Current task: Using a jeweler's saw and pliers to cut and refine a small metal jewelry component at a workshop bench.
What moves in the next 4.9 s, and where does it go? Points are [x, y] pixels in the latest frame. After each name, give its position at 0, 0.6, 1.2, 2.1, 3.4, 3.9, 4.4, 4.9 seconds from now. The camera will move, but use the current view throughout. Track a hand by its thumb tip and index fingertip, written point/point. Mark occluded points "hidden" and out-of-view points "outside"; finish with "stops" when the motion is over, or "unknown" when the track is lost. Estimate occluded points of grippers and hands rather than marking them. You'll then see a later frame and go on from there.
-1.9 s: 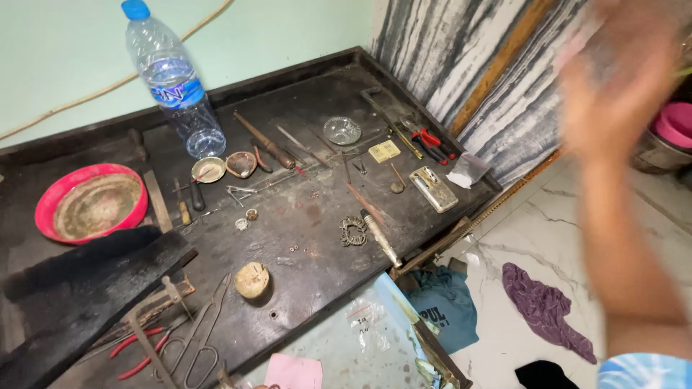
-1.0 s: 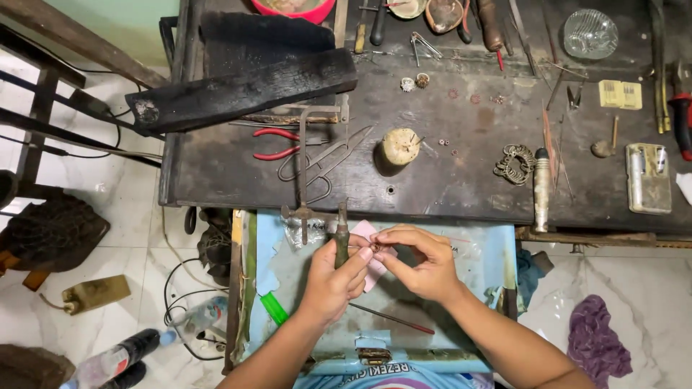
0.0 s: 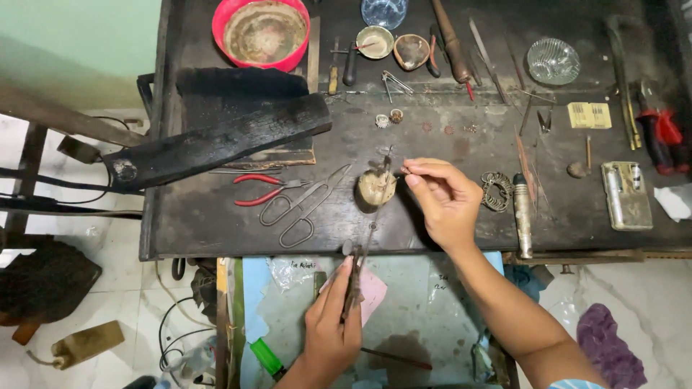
jeweler's saw: [371, 227] [426, 210] [425, 208] [425, 206] [433, 199] [433, 192] stops
left hand: [350, 296]/[346, 265] [375, 266]/[375, 234] [375, 267]/[375, 234] [373, 264]/[374, 232] [380, 260]/[382, 225] [379, 252]/[381, 220] [378, 262]/[379, 227] [380, 252]/[381, 219]
right hand: [410, 178]/[412, 172] [396, 181]/[398, 179] stops

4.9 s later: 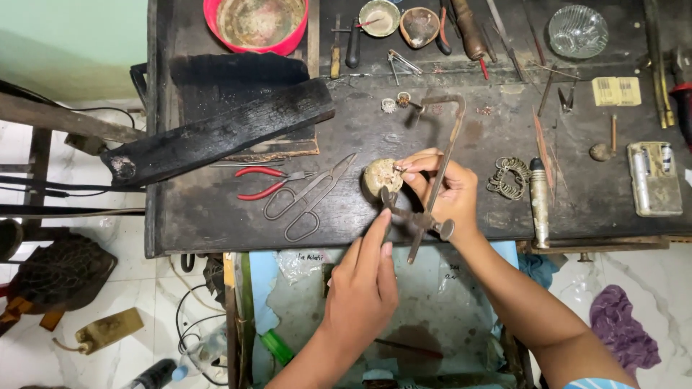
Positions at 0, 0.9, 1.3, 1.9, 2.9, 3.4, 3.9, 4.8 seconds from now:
jeweler's saw: [438, 184] [434, 188] [433, 216] [434, 221] [430, 223] [424, 216] [371, 216] [343, 194]
left hand: [386, 249]/[386, 214] [385, 260]/[384, 221] [375, 288]/[376, 251] [376, 285]/[378, 251] [372, 291]/[374, 255] [376, 275]/[374, 241] [364, 285]/[358, 250] [365, 267]/[370, 237]

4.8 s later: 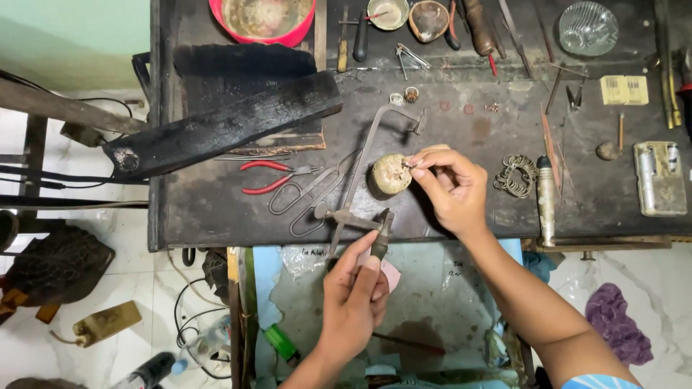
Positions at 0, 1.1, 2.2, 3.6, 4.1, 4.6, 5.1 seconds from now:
jeweler's saw: [351, 189] [446, 215] [356, 206] [331, 198] [386, 212] [443, 193] [440, 195]
small metal jewelry component: [408, 163] [409, 163] [409, 163] [439, 172] [409, 162] stops
left hand: [373, 262]/[377, 232] [376, 275]/[383, 249] [362, 274]/[367, 249] [362, 271]/[357, 240] [375, 282]/[371, 249] [389, 251]/[392, 221] [388, 250]/[389, 218]
right hand: [414, 168]/[417, 168] [414, 168]/[419, 168] [416, 166]/[426, 166] [436, 182]/[473, 173] [419, 165]/[418, 162] stops

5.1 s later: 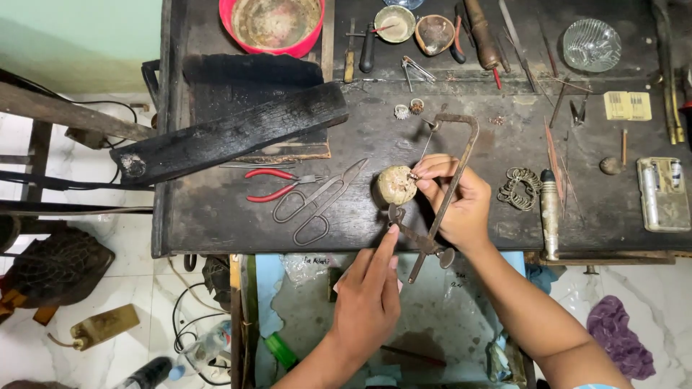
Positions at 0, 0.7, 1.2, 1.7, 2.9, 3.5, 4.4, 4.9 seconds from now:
jeweler's saw: [444, 207] [446, 205] [447, 203] [448, 202] [445, 206] [449, 201] [443, 233] [452, 216]
left hand: [391, 261]/[393, 230] [392, 263]/[395, 229] [393, 264]/[396, 230] [394, 262]/[396, 229] [393, 266]/[394, 232] [395, 259]/[395, 225] [380, 296]/[385, 262] [391, 271]/[396, 238]

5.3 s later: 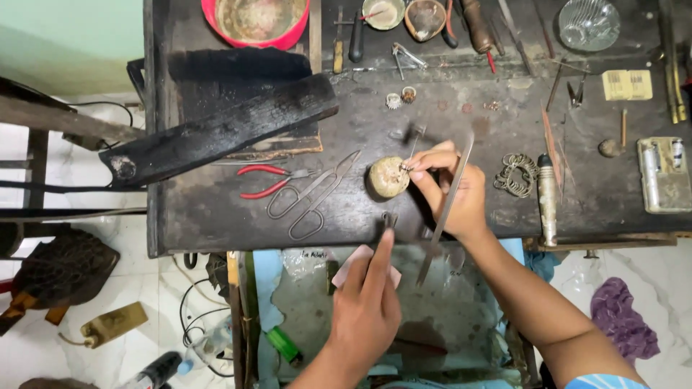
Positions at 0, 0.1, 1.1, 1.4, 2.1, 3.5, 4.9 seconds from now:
jeweler's saw: [447, 211] [450, 196] [410, 213] [369, 210] [348, 206] [352, 221] [448, 206]
left hand: [388, 271]/[388, 238] [384, 260]/[392, 224] [375, 281]/[374, 245] [371, 285]/[371, 256] [365, 280]/[370, 253] [364, 285]/[364, 259] [385, 262]/[386, 229]

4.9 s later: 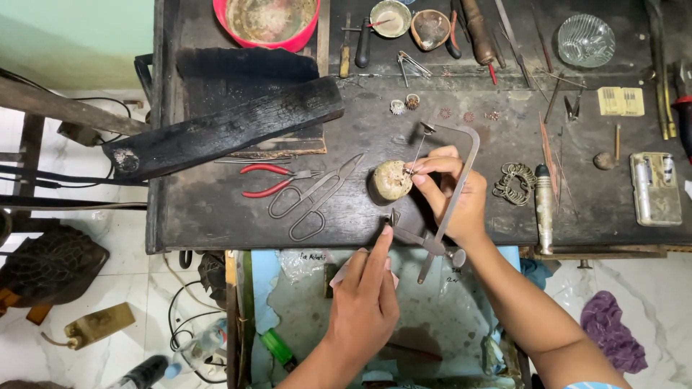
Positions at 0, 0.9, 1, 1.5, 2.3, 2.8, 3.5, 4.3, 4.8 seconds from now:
jeweler's saw: [450, 211] [439, 230] [440, 230] [372, 217] [350, 214] [349, 210] [356, 216] [445, 208] [443, 204]
small metal jewelry component: [409, 170] [408, 170] [409, 169] [425, 168] [449, 191] [441, 188] [410, 170] stops
left hand: [386, 264]/[388, 231] [371, 289]/[374, 257] [371, 291]/[373, 260] [369, 287]/[362, 256] [365, 281]/[366, 257] [366, 280]/[366, 258] [365, 280]/[368, 258] [386, 271]/[387, 237] [387, 263]/[390, 232]
right hand: [414, 175]/[418, 171] [414, 174]/[418, 174] [415, 176]/[418, 170] [429, 175]/[440, 166] [447, 201]/[482, 195] [436, 197]/[473, 190] [420, 175]/[417, 171] stops

